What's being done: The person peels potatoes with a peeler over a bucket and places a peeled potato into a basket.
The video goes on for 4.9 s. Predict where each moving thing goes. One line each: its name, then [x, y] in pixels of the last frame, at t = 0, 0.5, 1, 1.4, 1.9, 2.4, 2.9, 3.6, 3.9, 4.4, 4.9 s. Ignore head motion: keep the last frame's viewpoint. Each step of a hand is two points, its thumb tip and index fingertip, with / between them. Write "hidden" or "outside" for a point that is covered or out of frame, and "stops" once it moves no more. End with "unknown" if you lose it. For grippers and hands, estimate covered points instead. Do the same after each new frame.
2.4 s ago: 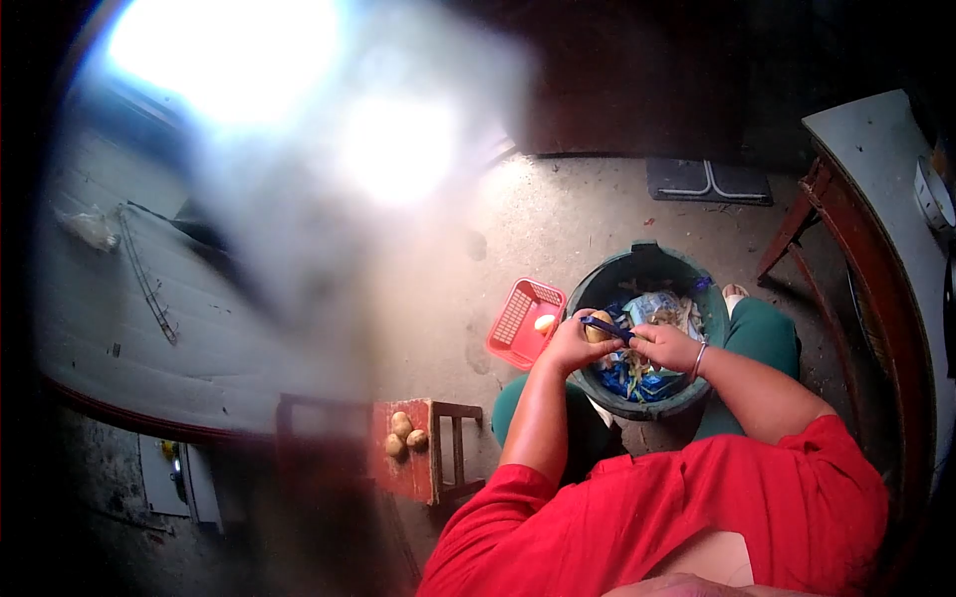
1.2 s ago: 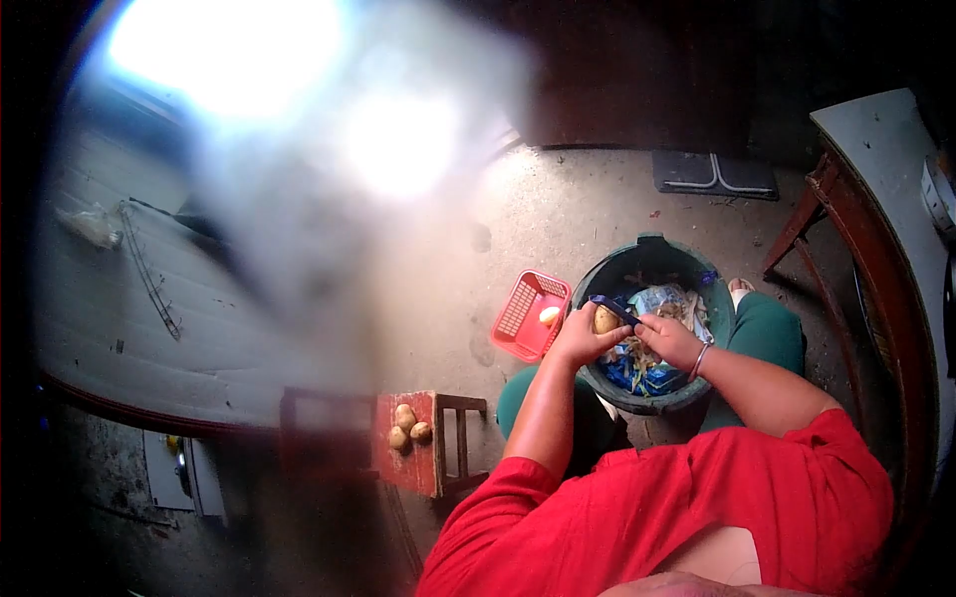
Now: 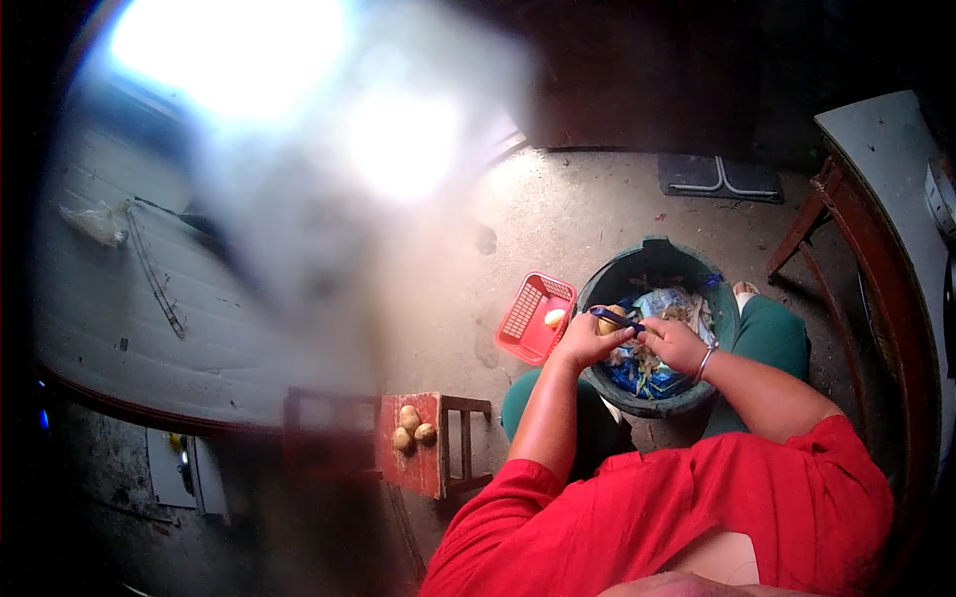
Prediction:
dark blue peeler with green handle: [624, 321] [625, 319] [621, 313] [623, 313] [630, 308] [630, 307] [628, 309] [630, 304] [636, 302] [623, 318] [619, 326]
left hand: [631, 331]/[620, 328] [631, 331]/[618, 329] [626, 328]/[614, 324] [627, 325]/[619, 319] [627, 335]/[613, 312] [621, 340]/[614, 314] [620, 341]/[609, 305] [620, 344]/[617, 310] [622, 338]/[615, 302] [621, 335]/[613, 308] [625, 335]/[618, 309]
right hand: [640, 338]/[637, 333] [640, 335]/[638, 329] [637, 333]/[638, 323] [636, 330]/[639, 328] [645, 320]/[650, 319] [641, 321]/[645, 323] [642, 324]/[646, 327] [643, 320]/[647, 321] [647, 317]/[652, 332] [638, 334]/[643, 330] [636, 338]/[644, 331]

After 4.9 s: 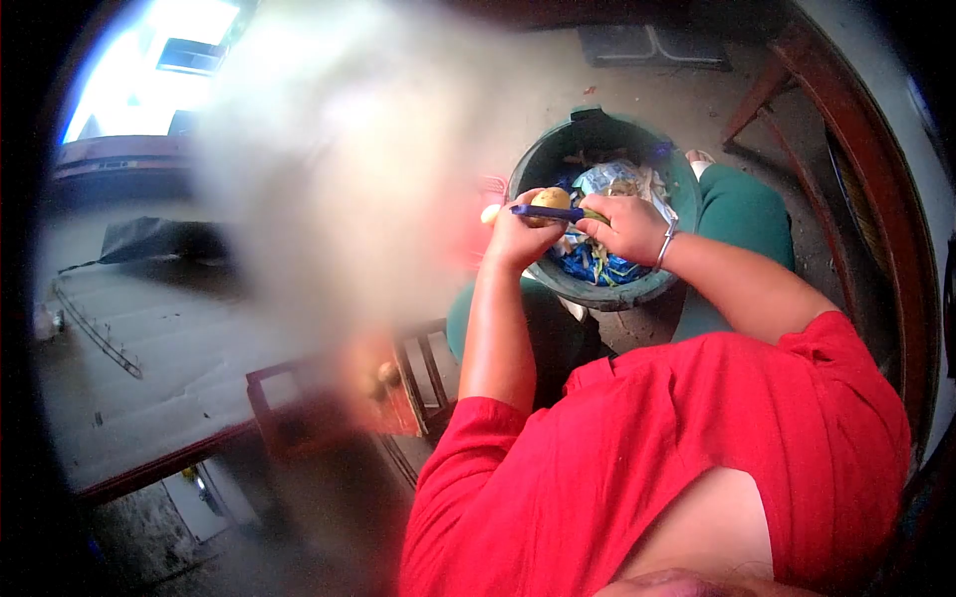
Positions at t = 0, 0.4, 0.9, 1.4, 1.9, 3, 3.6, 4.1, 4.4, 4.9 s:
dark blue peeler with green handle: [557, 213] [564, 191] [574, 175] [558, 215] [557, 211] [561, 202] [561, 211] [565, 192] stops
right hand: [581, 225]/[589, 214] [585, 207]/[594, 211] [592, 194]/[599, 214] [580, 227]/[593, 222] [582, 227]/[582, 214] [584, 217]/[599, 212] [583, 224]/[597, 218] [586, 208]/[592, 213] stops

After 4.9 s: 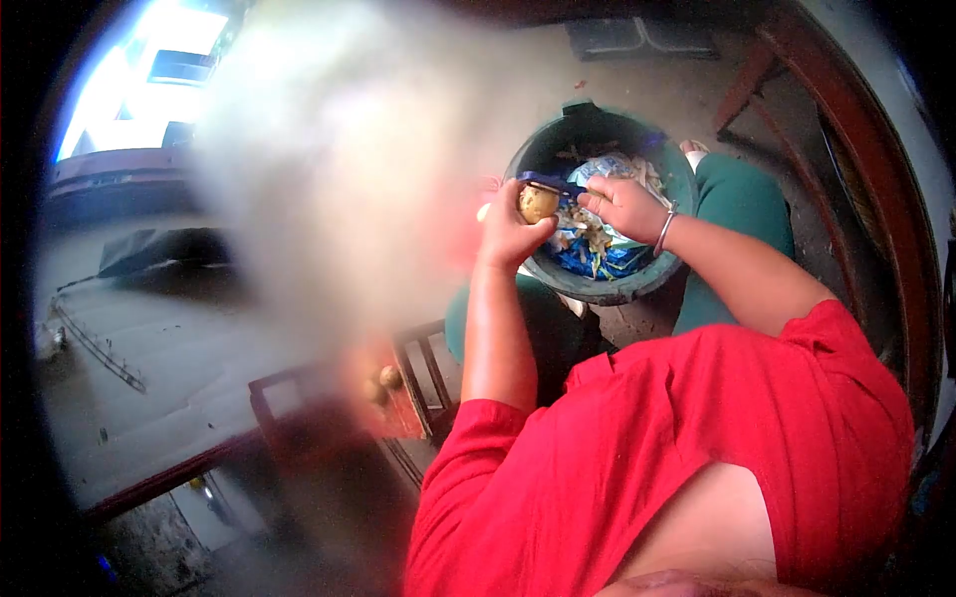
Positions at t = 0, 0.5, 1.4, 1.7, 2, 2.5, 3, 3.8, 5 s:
dark blue peeler with green handle: [560, 185] [563, 180] [556, 194] [575, 155] [558, 185] [570, 174] [555, 192] [557, 197] [572, 163]
right hand: [580, 201]/[586, 199] [580, 197]/[592, 197] [579, 206]/[589, 202] [591, 171]/[601, 188] [580, 202]/[588, 201] [586, 187]/[598, 208] [578, 206]/[587, 201] [576, 212]/[594, 208] [587, 179]/[596, 192]

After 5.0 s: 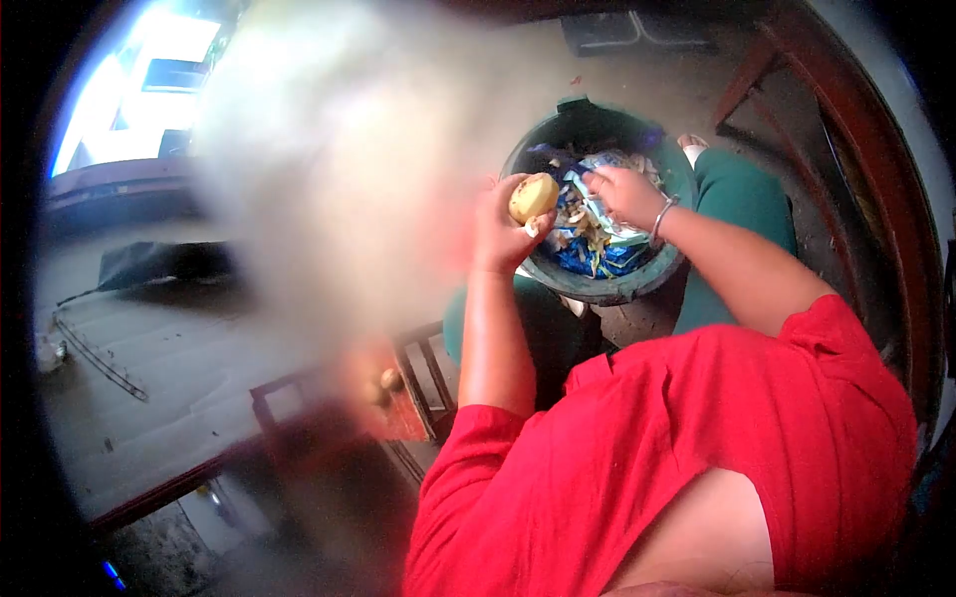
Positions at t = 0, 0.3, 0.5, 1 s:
dark blue peeler with green handle: [568, 163] [561, 172] [555, 178] [551, 210]
right hand: [583, 179]/[593, 191] [581, 191]/[588, 196] [577, 196]/[586, 198] [572, 225]/[587, 215]

